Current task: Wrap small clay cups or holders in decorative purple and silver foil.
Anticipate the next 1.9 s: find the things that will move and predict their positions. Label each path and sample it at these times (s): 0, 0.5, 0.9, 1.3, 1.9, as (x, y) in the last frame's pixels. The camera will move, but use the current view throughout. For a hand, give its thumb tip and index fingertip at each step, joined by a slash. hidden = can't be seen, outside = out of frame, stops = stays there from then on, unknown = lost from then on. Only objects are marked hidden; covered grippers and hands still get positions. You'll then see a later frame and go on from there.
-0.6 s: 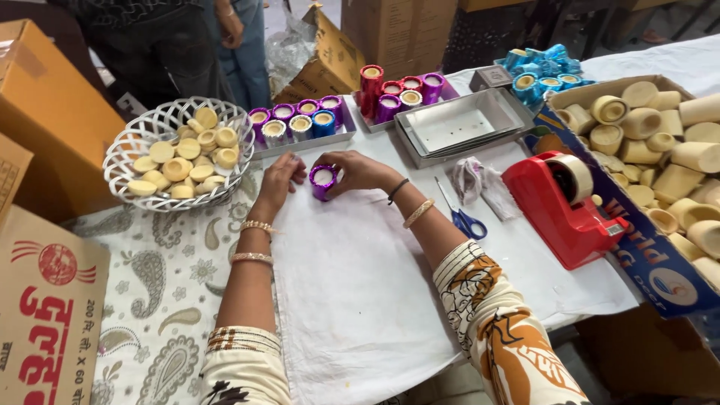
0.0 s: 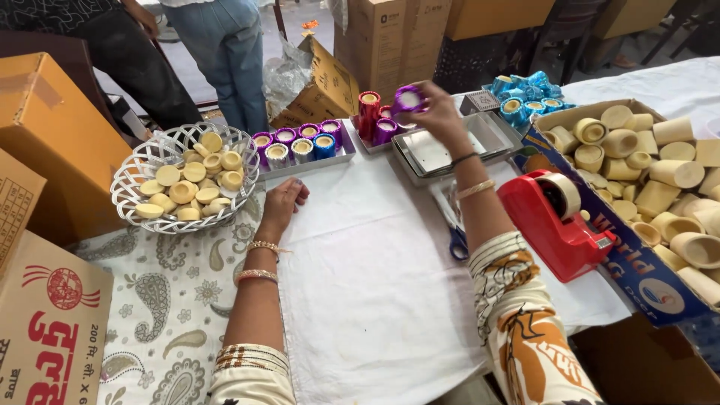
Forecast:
purple foil-wrapped cup: (408, 101) (432, 109) (432, 109) (434, 111) (425, 120)
right hand: (395, 118)/(404, 92) (422, 118)/(437, 102) (422, 118)/(438, 101) (426, 122)/(441, 101) (421, 122)/(433, 103)

